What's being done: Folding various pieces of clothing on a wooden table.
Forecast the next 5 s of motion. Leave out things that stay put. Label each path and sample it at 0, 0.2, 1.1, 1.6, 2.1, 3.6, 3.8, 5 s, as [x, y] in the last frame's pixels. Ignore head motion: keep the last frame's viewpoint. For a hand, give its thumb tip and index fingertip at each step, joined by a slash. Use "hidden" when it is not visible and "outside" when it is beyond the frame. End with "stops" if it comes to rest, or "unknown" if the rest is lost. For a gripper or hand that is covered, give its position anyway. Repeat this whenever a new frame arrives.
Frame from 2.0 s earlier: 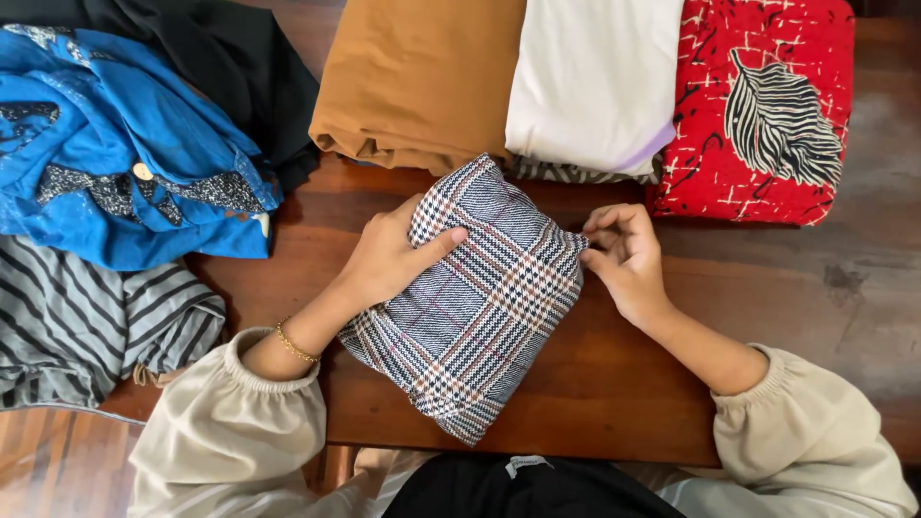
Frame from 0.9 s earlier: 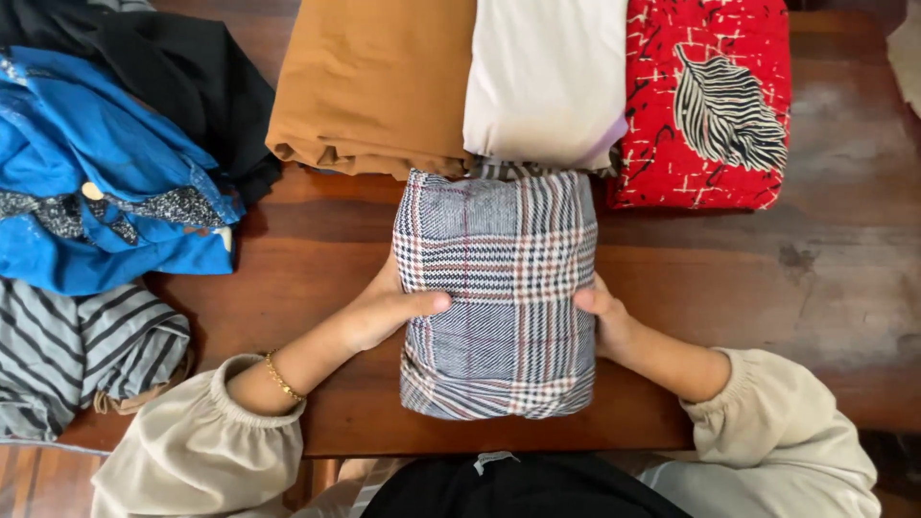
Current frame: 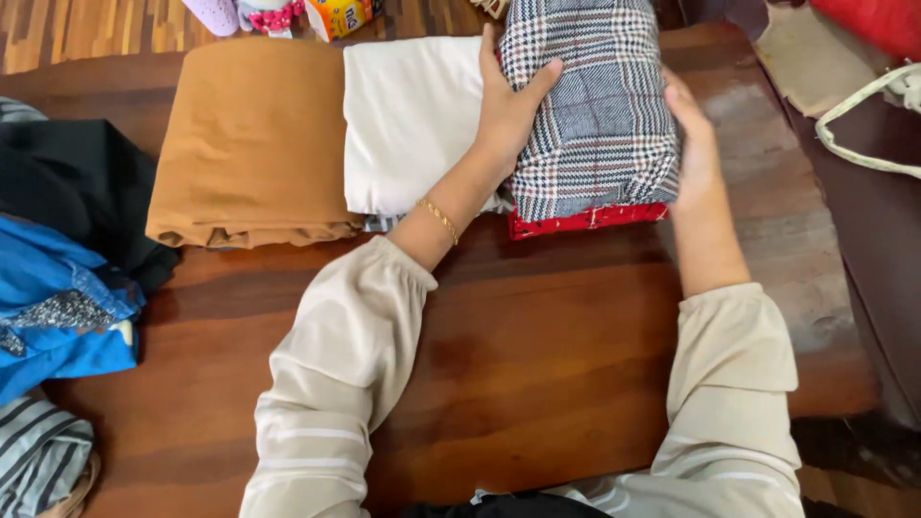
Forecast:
folded plaid garment: [590, 104] [591, 106] [574, 109] [572, 129] stops
blue patterned shirt: [55, 309] [55, 309] [55, 309] [55, 309] [55, 309] [127, 329] [240, 363] [382, 323]
left hand: [561, 68]/[497, 18] [566, 75]/outside [581, 75]/[582, 37] unknown
right hand: [688, 79]/[655, 57] [659, 89]/[644, 62] [588, 177]/[607, 69] [536, 191]/[584, 67] [516, 230]/[507, 139] [484, 470]/[479, 467] [458, 404]/[428, 399] [558, 304]/[546, 274]

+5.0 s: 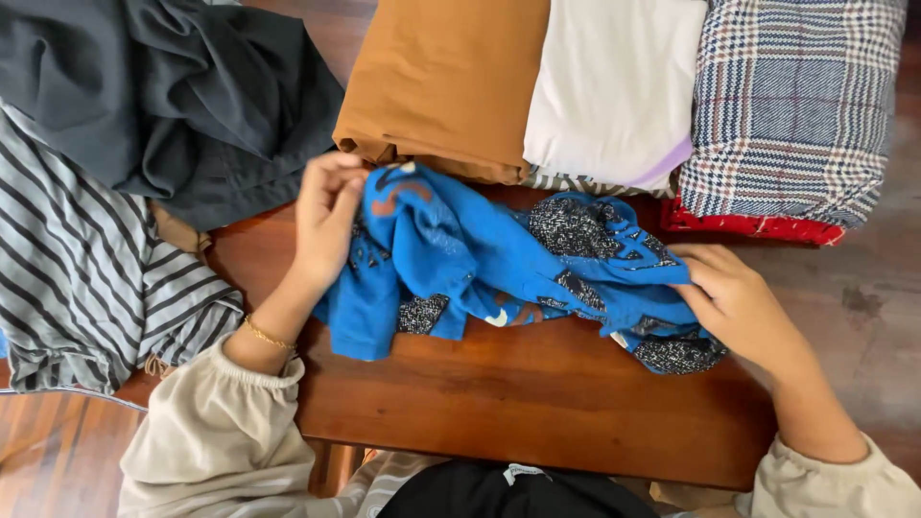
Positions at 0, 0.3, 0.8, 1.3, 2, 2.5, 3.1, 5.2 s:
blue patterned shirt: [504, 266] [559, 317] [553, 290] [550, 326] [578, 336] [569, 355] [568, 203] [537, 218]
left hand: [348, 175]/[357, 167] [318, 181]/[282, 100] [399, 248]/[400, 209] [346, 326]/[429, 251] [391, 300]/[407, 294] [355, 333]/[354, 339] [301, 162]/[291, 132] [43, 62]/[125, 35]
right hand: [682, 292]/[676, 258] [808, 282]/[779, 274] [821, 250]/[813, 212] [693, 311]/[667, 270] [795, 321]/[754, 305] [856, 250]/[764, 228] [776, 261]/[783, 235] unknown

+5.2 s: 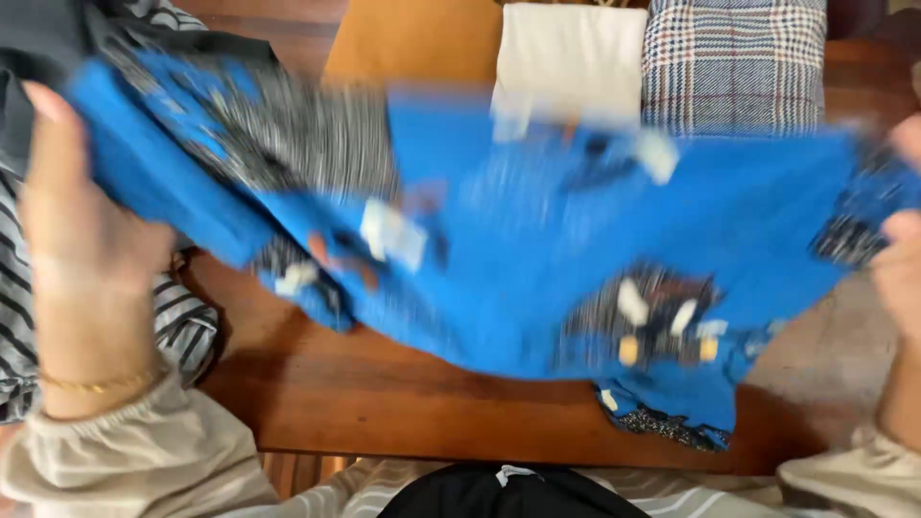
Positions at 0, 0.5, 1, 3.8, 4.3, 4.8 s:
blue patterned shirt: [511, 230] [527, 250] [506, 307] [514, 295] [514, 310] [506, 292]
left hand: [42, 106]/[118, 80] [128, 262]/[157, 250] [161, 375]/[170, 337] [191, 370]/[218, 352] [340, 356]/[344, 315] [360, 259]/[357, 233]

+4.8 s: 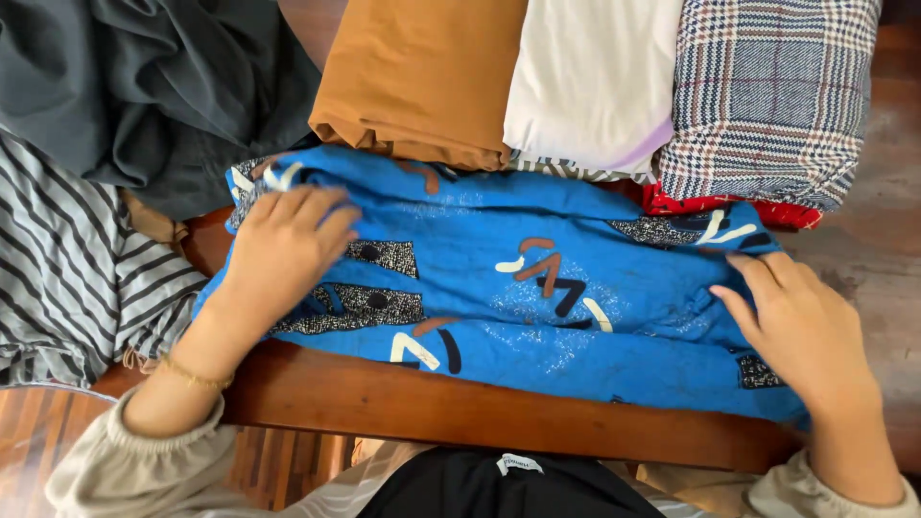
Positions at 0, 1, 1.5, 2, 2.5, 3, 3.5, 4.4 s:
blue patterned shirt: [511, 288] [512, 282] [513, 283] [506, 300] [511, 297] [521, 284] [529, 301] [527, 312]
left hand: [355, 246]/[353, 216] [364, 287]/[360, 257] [344, 357]/[326, 308] [304, 190]/[298, 167] [251, 153]/[239, 128] [217, 117]/[228, 70] [260, 235]/[242, 206] [252, 224]/[248, 197]
right hand: [718, 296]/[735, 271] [723, 302]/[752, 266] [669, 429]/[668, 411] [686, 268]/[672, 226] [724, 299]/[730, 277] [766, 308]/[786, 274] [804, 372]/[817, 339] [789, 388]/[784, 370]

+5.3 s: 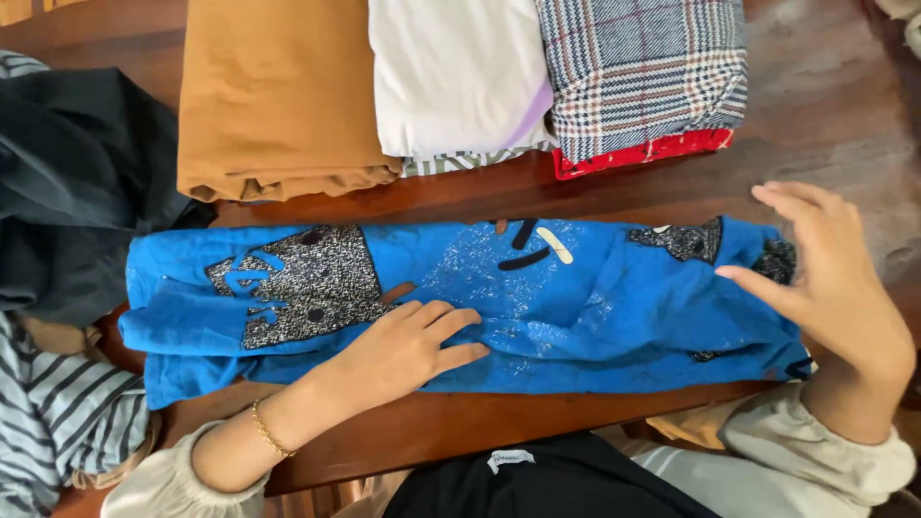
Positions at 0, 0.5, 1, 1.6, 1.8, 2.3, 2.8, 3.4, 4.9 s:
blue patterned shirt: [468, 307] [447, 308] [447, 307] [405, 308] [376, 314] [367, 315] [362, 321] [342, 329] [284, 339]
left hand: [444, 361]/[483, 352] [456, 370]/[497, 354] [516, 369]/[518, 359] [513, 300]/[536, 233] [503, 289]/[499, 223] [423, 291]/[438, 244] [386, 297]/[388, 236] [351, 316]/[298, 204] [191, 327]/[226, 248]
right hand: [726, 279]/[756, 202] [725, 306]/[776, 295] [752, 345]/[813, 333] [577, 384]/[590, 321] [542, 474]/[514, 381] [529, 344]/[478, 278] [545, 302]/[501, 240] [541, 254]/[503, 199] [446, 373]/[427, 388]

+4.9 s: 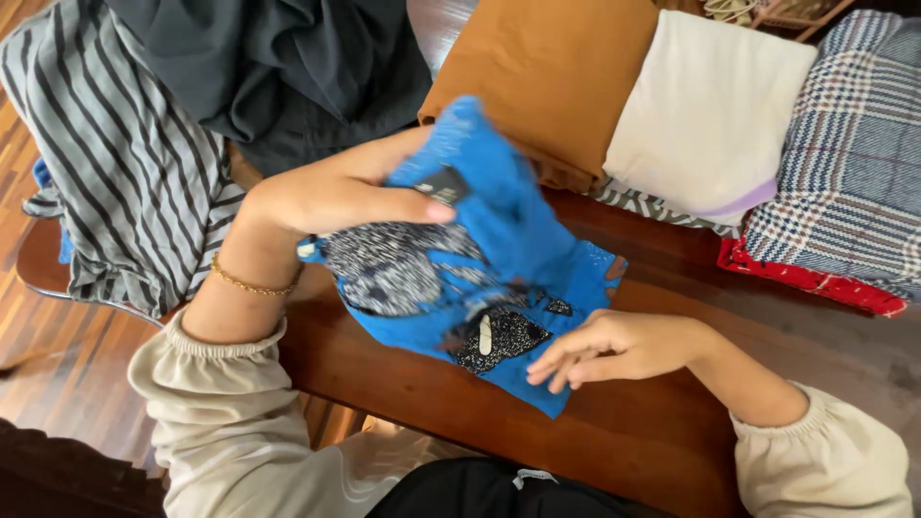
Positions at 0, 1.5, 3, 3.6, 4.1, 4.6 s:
blue patterned shirt: [468, 266] [572, 312] stops
left hand: [446, 217]/[488, 166] [600, 376]/[657, 342] [544, 239]/[529, 229] [541, 224]/[519, 222] [535, 220]/[516, 212] [517, 193]/[514, 202]
right hand: [572, 371]/[536, 374] [557, 425]/[552, 352] [661, 323]/[645, 285] [631, 275]/[634, 254] stops

